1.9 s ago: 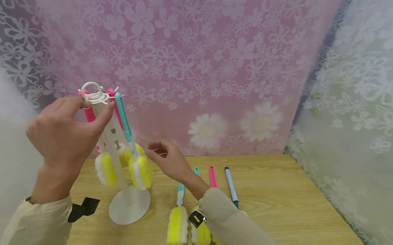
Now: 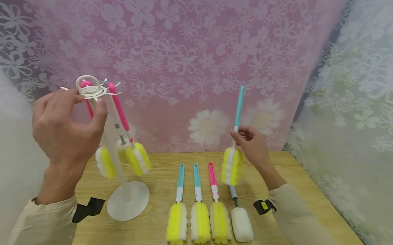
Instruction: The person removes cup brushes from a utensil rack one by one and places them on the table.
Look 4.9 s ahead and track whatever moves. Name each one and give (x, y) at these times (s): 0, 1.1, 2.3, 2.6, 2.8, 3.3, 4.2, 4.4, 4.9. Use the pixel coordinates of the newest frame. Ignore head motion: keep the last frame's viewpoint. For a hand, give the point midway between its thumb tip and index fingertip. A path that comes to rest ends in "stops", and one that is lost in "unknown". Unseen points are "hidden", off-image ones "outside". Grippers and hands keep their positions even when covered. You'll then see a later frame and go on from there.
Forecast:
yellow sponge brush with teal handle: (235, 138) (258, 199) (253, 202) stops
yellow sponge brush with pink handle: (128, 132) (128, 132) (128, 132) (128, 132) (128, 132) (128, 132) (128, 132) (128, 132) (124, 140)
left hand: (95, 97) (91, 100) (90, 100) (87, 100) (86, 100) (85, 100) (90, 101) (96, 102) (100, 99)
right hand: (236, 132) (257, 189) (254, 189) (252, 175) (245, 169) (223, 163) (156, 148) (143, 145) (129, 136)

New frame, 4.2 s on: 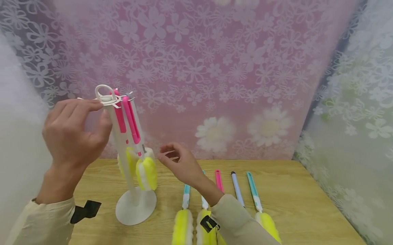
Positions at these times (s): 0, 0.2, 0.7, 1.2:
yellow sponge brush with pink handle: (138, 144) (138, 144) (136, 144) (150, 144)
left hand: (107, 108) (111, 108) (115, 106) (113, 105)
right hand: (164, 153) (152, 150) (139, 141) (151, 142)

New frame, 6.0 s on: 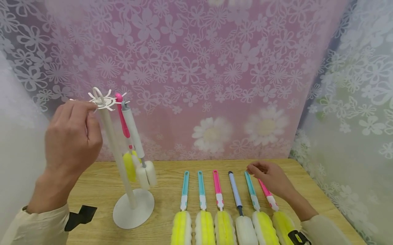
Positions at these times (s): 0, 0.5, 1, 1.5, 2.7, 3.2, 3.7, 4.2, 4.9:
white sponge brush with white and grey handle: (138, 146) (138, 146) (138, 146) (136, 145) (179, 121) (263, 109) (304, 165) (304, 196) (299, 206)
left hand: (98, 111) (111, 111) (110, 110) (110, 110) (108, 108) (107, 109) stops
right hand: (251, 168) (231, 165) (186, 155) (145, 141) (179, 121) (261, 107) (305, 152) (295, 179) (292, 193)

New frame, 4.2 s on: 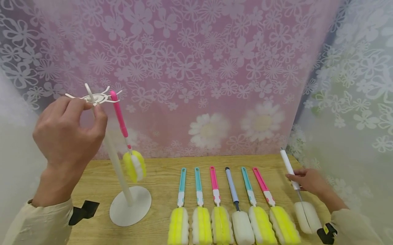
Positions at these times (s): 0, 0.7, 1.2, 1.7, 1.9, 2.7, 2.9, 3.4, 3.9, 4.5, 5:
white sponge brush with white and grey handle: (298, 191) (293, 201) (292, 202) stops
yellow sponge brush with pink handle: (127, 139) (127, 139) (127, 139) (127, 139) (127, 139) (127, 139) (127, 139) (127, 139) (127, 139) (123, 143) (120, 144)
right hand: (291, 175) (288, 188) unknown

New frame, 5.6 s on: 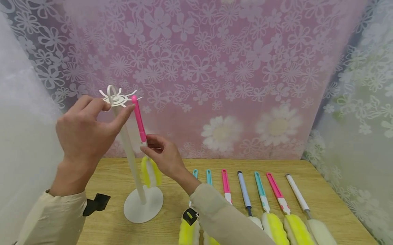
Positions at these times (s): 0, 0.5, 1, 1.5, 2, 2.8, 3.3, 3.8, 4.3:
yellow sponge brush with pink handle: (144, 144) (153, 141) (202, 121) (259, 119) (312, 138) (330, 194) (324, 208) stops
right hand: (147, 143) (156, 141) (202, 123) (260, 120) (312, 137) (327, 184) (319, 199) unknown

